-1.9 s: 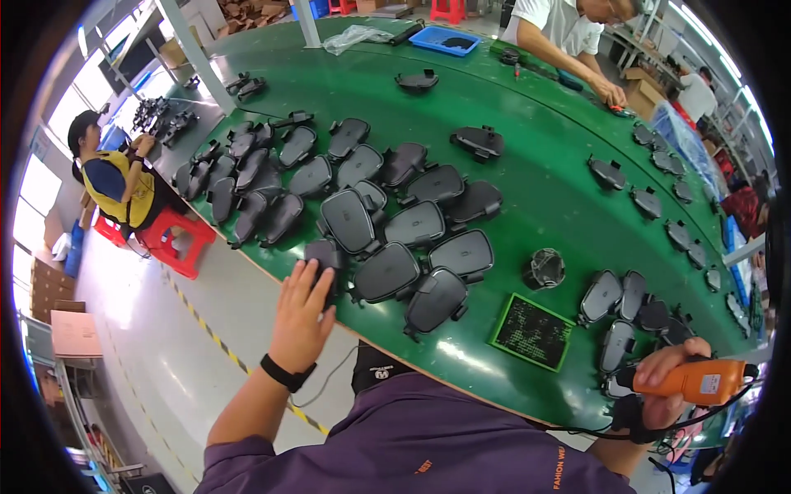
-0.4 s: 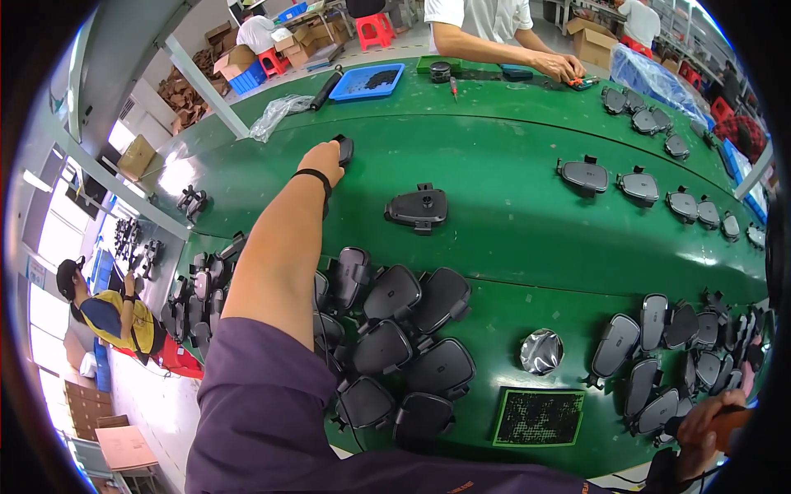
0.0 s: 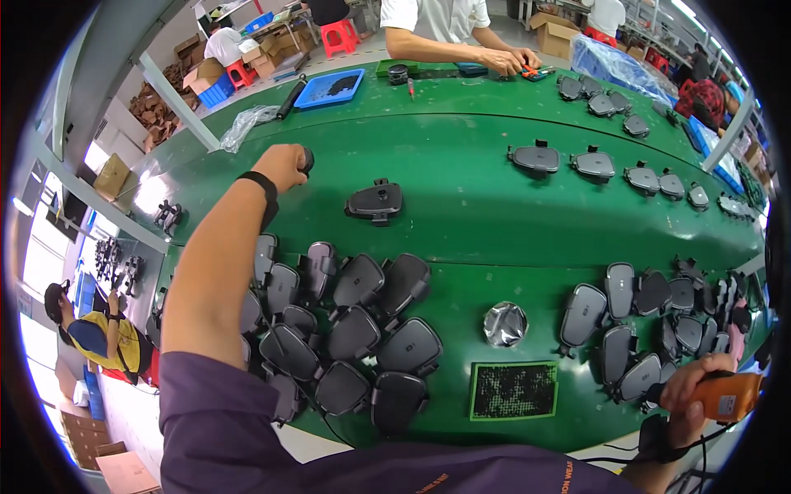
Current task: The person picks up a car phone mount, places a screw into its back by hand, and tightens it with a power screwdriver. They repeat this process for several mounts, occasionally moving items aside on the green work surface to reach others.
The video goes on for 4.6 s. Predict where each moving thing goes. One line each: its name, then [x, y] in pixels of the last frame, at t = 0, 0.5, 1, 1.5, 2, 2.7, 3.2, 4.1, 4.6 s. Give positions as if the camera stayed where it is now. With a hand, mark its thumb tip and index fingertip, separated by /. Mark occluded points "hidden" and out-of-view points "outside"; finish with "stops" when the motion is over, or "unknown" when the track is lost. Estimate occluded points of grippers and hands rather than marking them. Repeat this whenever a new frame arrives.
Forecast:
orange power screwdriver: [721, 396] [711, 416] [661, 384] [661, 384] [661, 384] [663, 408] [676, 360] [666, 375] hidden
black car phone mount: [304, 159] [310, 198] [531, 345] [509, 296] [519, 306] [518, 322] stops
left hand: [300, 180]/[296, 167] [288, 219]/[276, 191] [552, 343]/[540, 305] [503, 315]/[469, 283] [510, 314]/[493, 287] [502, 383]/[503, 373] [520, 381]/[514, 377] [547, 387]/[548, 378] [551, 396]/[553, 385]
right hand: [694, 405]/[709, 358] [699, 443]/[706, 378] [577, 379]/[546, 302] [521, 279]/[517, 287] [529, 299]/[525, 301] [614, 456]/[646, 347] [663, 398]/[661, 282] [691, 406]/[674, 324] unknown

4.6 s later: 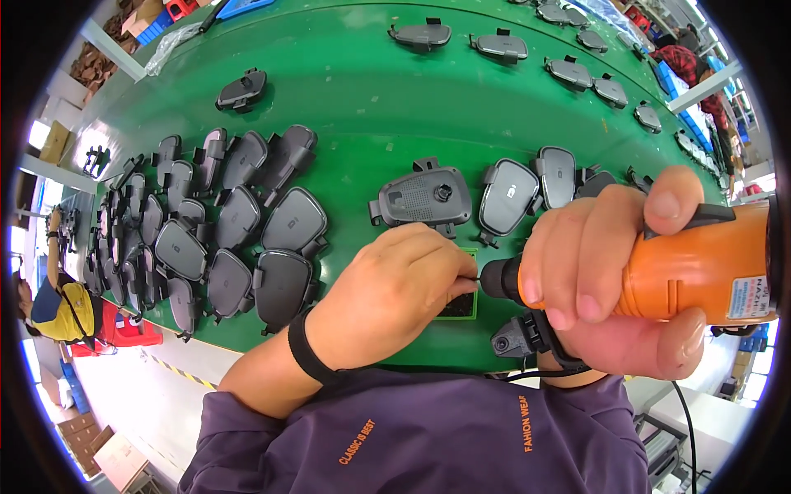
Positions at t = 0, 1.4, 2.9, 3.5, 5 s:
orange power screwdriver: hidden [622, 149] [577, 127] [700, 226] [598, 234]
black car phone mount: [423, 198] [439, 210] [442, 210] [429, 208] [429, 208]
left hand: [465, 293]/[464, 276] [420, 247]/[434, 201] [423, 243]/[437, 198] [420, 307]/[432, 283] [434, 274]/[443, 239]

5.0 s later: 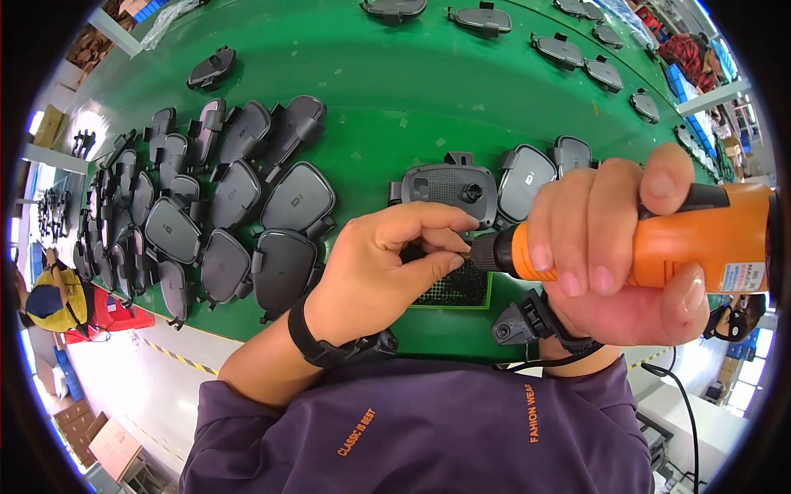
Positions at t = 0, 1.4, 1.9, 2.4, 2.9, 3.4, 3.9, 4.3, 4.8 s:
orange power screwdriver: [649, 241] [509, 133] [516, 141] [683, 275] [716, 277] [686, 270] [686, 281] [681, 288] [655, 211]
black car phone mount: [447, 191] [430, 211] [432, 218] [448, 193] [448, 193] [448, 193] [448, 193] [448, 193] [455, 195]
left hand: [450, 262]/[462, 226] [434, 223]/[428, 169] [437, 226]/[437, 180] [413, 271]/[418, 244] [421, 267]/[413, 269] [457, 266]/[462, 234] [477, 276]/[490, 234] [452, 267]/[471, 230] [426, 226]/[454, 202]
right hand: [690, 319]/[665, 195] [460, 141]/[427, 91] [425, 176]/[429, 142] [706, 321]/[691, 214] [691, 296]/[672, 202] [712, 312]/[681, 205] [707, 346]/[696, 234] [707, 303]/[682, 188] [660, 217]/[609, 135]

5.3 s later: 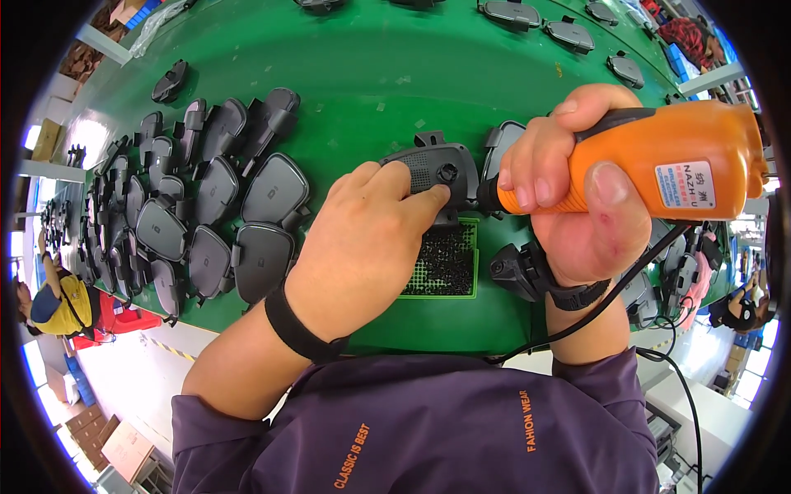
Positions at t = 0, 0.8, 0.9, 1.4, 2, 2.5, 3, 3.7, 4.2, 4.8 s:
orange power screwdriver: [633, 164] [623, 171] [637, 173] [665, 196] [657, 182] [562, 27] [455, 20] [458, 28] hidden [762, 333]
black car phone mount: [429, 177] [429, 180] [427, 182] [397, 175] [397, 175] [397, 175] [401, 183] [414, 179] [453, 198] [218, 71]
left hand: [416, 222]/[435, 195] [420, 214]/[433, 197] [413, 219]/[436, 196] [419, 234]/[444, 175] [413, 221]/[440, 162] [404, 176]/[372, 126] [419, 190]/[399, 159] [424, 183]/[409, 153] [433, 201]/[414, 171] [212, 61]/[202, 72]
right hand: [590, 168]/[563, 104] [574, 195]/[553, 130] [597, 196]/[566, 122] [746, 264]/[662, 53] [766, 269]/[663, 26] [555, 22]/outside [379, 32]/[372, 20] [366, 57]/[380, 42] unknown

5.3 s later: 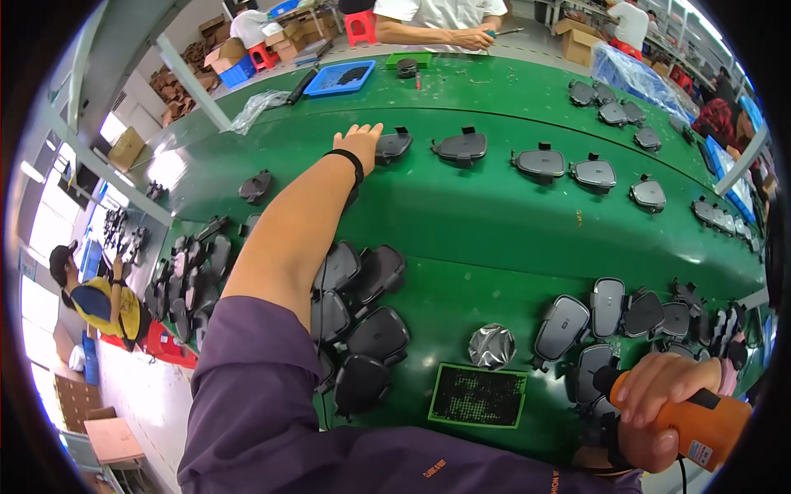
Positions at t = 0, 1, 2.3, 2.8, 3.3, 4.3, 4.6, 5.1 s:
orange power screwdriver: [686, 417] [693, 442] [662, 433] [641, 417] [615, 430] [616, 423] [616, 421] [593, 435]
black car phone mount: [391, 146] [511, 269] [496, 341] stops
left hand: [364, 155]/[377, 129] [474, 248]/[480, 210] [496, 407]/[498, 401] [495, 404]/[495, 399] [510, 404]/[510, 396] [518, 409]/[521, 399] [496, 397]/[498, 388] [501, 407]/[501, 399]
right hand: [655, 445]/[686, 383] [687, 468]/[713, 399] [666, 443]/[664, 374] [643, 441]/[640, 366] [633, 474]/[633, 411] unknown

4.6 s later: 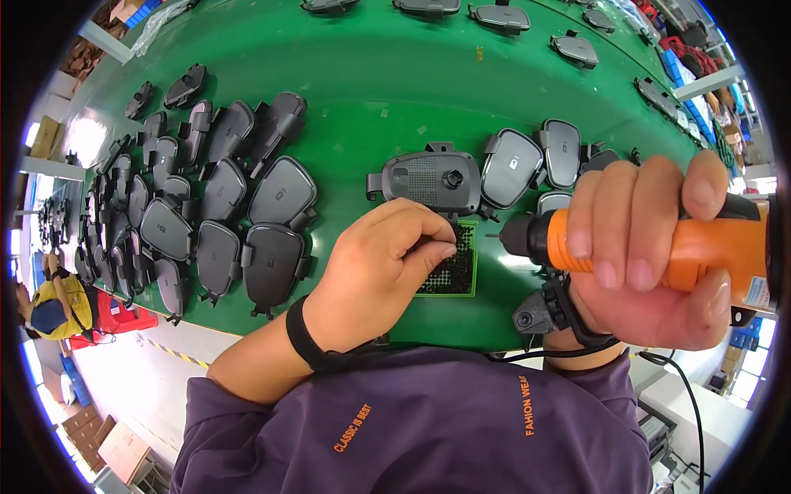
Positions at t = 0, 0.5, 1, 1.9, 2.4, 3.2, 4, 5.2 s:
orange power screwdriver: [655, 251] [633, 270] [645, 141] [576, 88] [626, 133] [607, 284] [615, 263] [492, 161]
left hand: [442, 255]/[442, 240] [450, 267]/[449, 253] [414, 218]/[428, 191] [410, 214]/[426, 188] [411, 225]/[423, 200] [434, 272]/[420, 261] [436, 259]/[428, 243] [422, 222]/[393, 151]
right hand: [709, 336]/[709, 209] [664, 363]/[654, 227] [654, 143]/[606, 76] [539, 80]/[521, 70] [611, 121]/[573, 65] [646, 375]/[611, 182] [643, 367]/[627, 193] [498, 161]/[433, 89]

